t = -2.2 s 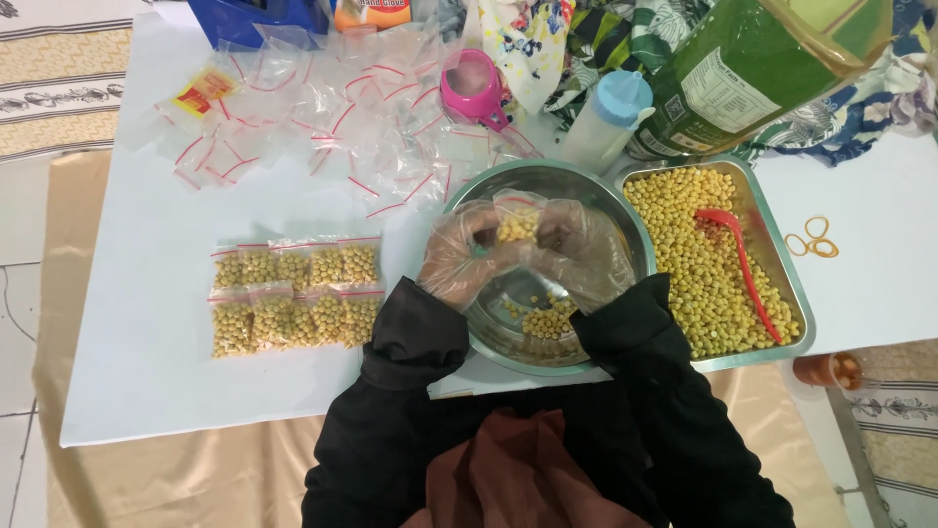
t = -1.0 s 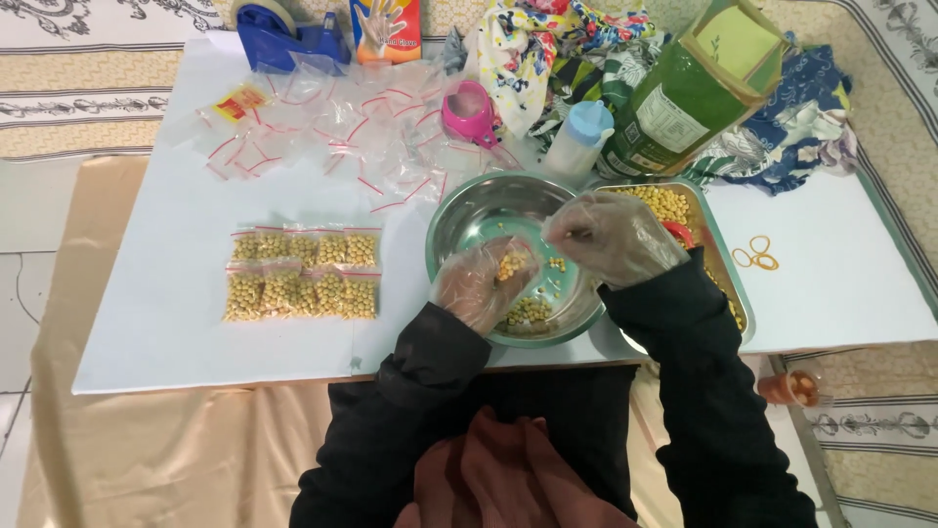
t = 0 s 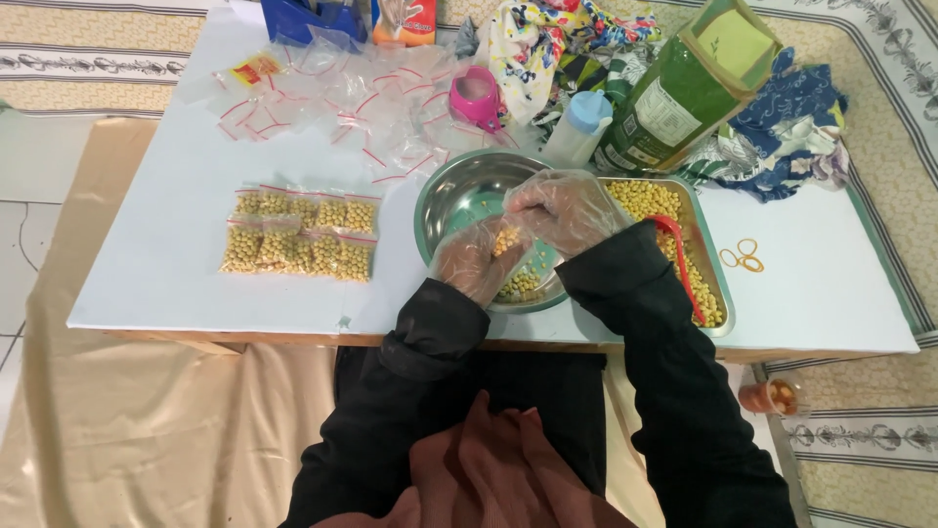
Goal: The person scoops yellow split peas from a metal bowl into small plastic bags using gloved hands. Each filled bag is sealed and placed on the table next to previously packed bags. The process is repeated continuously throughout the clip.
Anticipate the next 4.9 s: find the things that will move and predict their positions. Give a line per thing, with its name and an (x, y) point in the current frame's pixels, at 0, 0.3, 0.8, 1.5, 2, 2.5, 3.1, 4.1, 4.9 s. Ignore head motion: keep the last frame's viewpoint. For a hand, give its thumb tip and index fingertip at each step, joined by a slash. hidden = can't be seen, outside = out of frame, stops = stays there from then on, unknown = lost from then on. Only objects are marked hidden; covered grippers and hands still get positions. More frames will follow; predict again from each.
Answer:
small zip bag of yellow peas: (506, 236) (506, 235) (480, 197) (517, 182) (522, 173) (521, 179) (515, 171) (508, 191) (509, 186)
left hand: (530, 241)/(507, 211) (533, 245)/(510, 210) (512, 203)/(498, 199) (535, 210)/(529, 151) (530, 200)/(530, 169) (526, 196)/(526, 165) (516, 194)/(524, 156) (507, 180)/(507, 171) (508, 184)/(500, 175)
right hand: (517, 218)/(509, 209) (522, 208)/(518, 204) (508, 284)/(497, 256) (521, 178)/(530, 174) (532, 170)/(541, 152) (540, 172)/(538, 183) (558, 155)/(546, 165) (521, 182)/(529, 180) (513, 156)/(520, 170)

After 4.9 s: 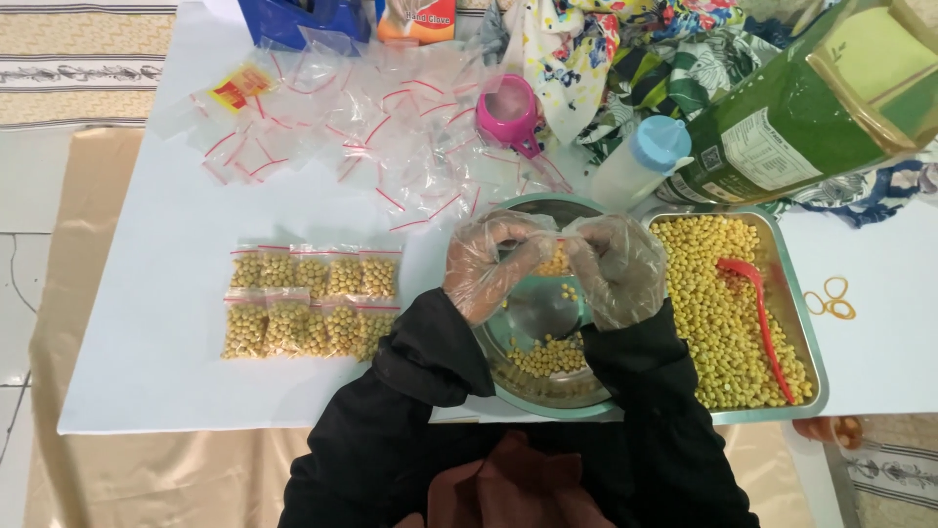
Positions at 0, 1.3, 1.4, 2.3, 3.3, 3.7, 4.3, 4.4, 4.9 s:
small zip bag of yellow peas: (553, 257) (564, 262) (561, 267) (564, 265) (557, 275) (545, 273) (559, 246) (556, 247) (554, 261)
left hand: (549, 246)/(538, 233) (551, 252)/(558, 226) (556, 254)/(545, 235) (559, 256)/(556, 240) (554, 260)/(548, 246) (546, 249)/(541, 234) (567, 274)/(557, 247) (564, 273)/(559, 248) (549, 252)/(551, 233)
right hand: (560, 228)/(568, 241) (564, 237)/(588, 258) (565, 241)/(583, 257) (577, 244)/(596, 254) (561, 267)/(575, 268) (550, 247)/(575, 255) (597, 234)/(598, 243) (589, 235)/(592, 243) (564, 249)/(573, 253)

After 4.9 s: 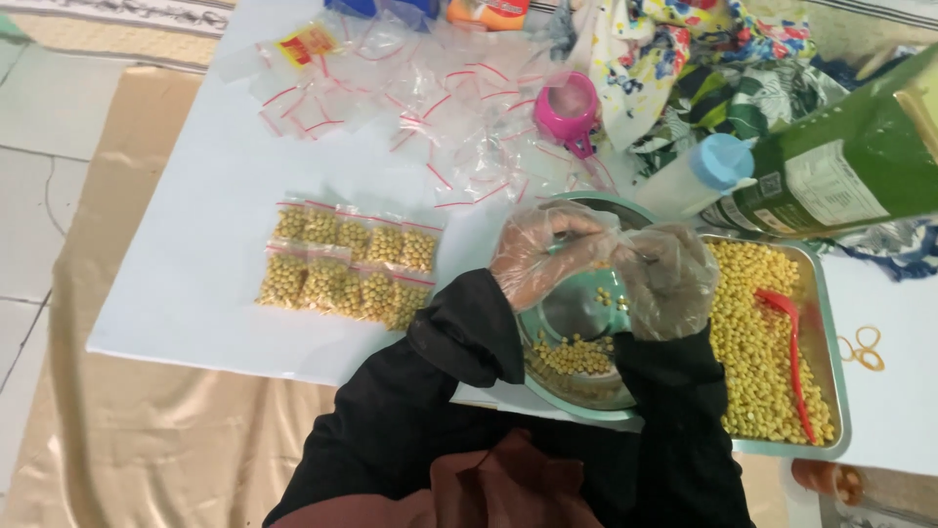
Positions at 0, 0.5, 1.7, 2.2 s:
small zip bag of yellow peas: (602, 257) (601, 235) (397, 273) (370, 275)
left hand: (601, 246)/(605, 228) (603, 261)/(601, 223) (324, 362)/(305, 336) (379, 341)/(361, 308)
right hand: (614, 246)/(622, 251) (635, 244)/(640, 240) (403, 250)/(410, 242) (379, 260)/(383, 256)

